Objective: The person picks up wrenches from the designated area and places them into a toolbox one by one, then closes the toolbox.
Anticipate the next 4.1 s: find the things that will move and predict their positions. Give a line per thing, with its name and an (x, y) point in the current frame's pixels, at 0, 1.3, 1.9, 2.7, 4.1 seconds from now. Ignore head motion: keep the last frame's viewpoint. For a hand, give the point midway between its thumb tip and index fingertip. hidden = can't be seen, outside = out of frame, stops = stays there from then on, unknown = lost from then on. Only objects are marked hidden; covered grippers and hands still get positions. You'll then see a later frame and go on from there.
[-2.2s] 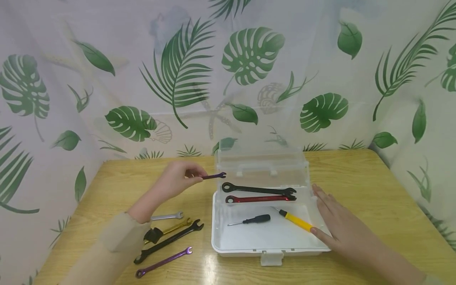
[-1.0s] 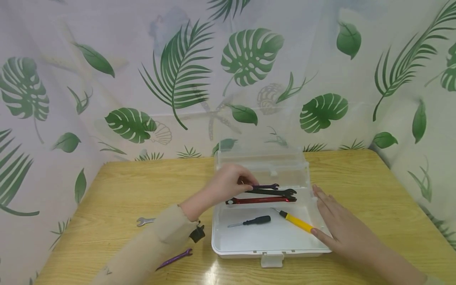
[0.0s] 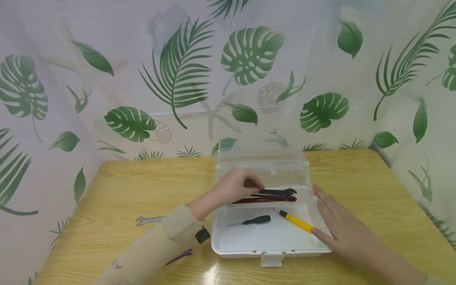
left hand: (265, 186) (218, 189) (193, 196) (178, 203) (175, 213)

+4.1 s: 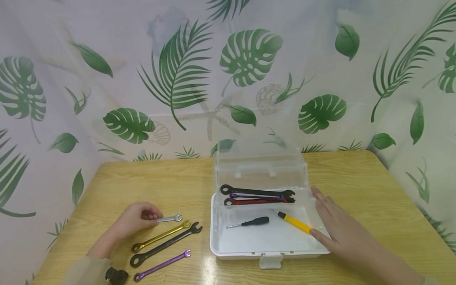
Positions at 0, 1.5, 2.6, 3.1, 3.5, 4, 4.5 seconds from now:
silver wrench: (161, 220) (163, 214) (192, 189) (213, 188) (230, 188) (249, 188) (257, 189)
left hand: (174, 215) (176, 209) (199, 186) (219, 185) (234, 184) (251, 183) (260, 184)

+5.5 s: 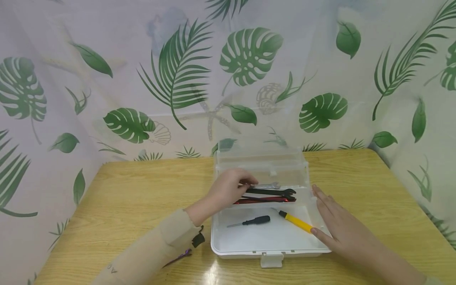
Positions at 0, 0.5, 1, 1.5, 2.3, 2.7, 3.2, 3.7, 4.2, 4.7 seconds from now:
gold wrench: (169, 236) (169, 236) (169, 236) (169, 236) (169, 236) (169, 236) (172, 234) (173, 227) stops
left hand: (258, 180) (251, 182) (232, 186) (208, 194) (184, 206) (182, 214) (181, 223) (184, 226) stops

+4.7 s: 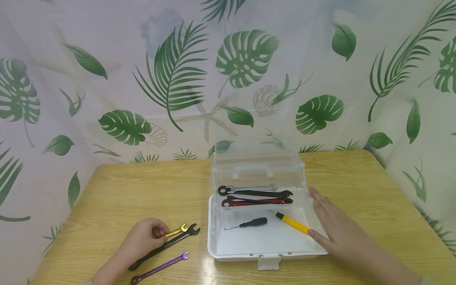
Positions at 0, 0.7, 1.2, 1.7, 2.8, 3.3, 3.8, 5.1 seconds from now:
gold wrench: (167, 234) (168, 232) (174, 219) (190, 201) (242, 183) (259, 186) (261, 191) (248, 192)
left hand: (180, 230) (181, 226) (186, 214) (202, 196) (248, 180) (264, 181) (266, 187) (253, 186)

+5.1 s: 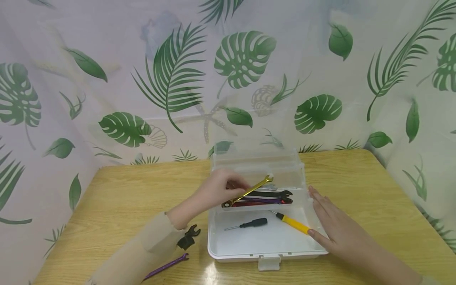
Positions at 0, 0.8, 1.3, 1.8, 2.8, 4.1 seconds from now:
black wrench: (191, 233) (191, 233) (191, 233) (191, 233) (172, 243) (174, 240)
left hand: (253, 186) (219, 193) (201, 203) (191, 216) (191, 230) (188, 235)

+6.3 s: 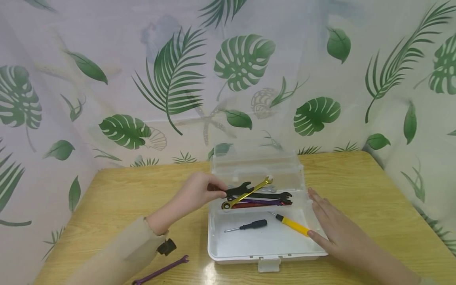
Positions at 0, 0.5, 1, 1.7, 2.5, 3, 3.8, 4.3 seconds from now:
black wrench: (227, 193) (249, 186) (264, 185) (264, 191) (261, 177) (252, 175) stops
left hand: (234, 189) (255, 183) (269, 183) (269, 186) (262, 179) (239, 173) (205, 192) (189, 213)

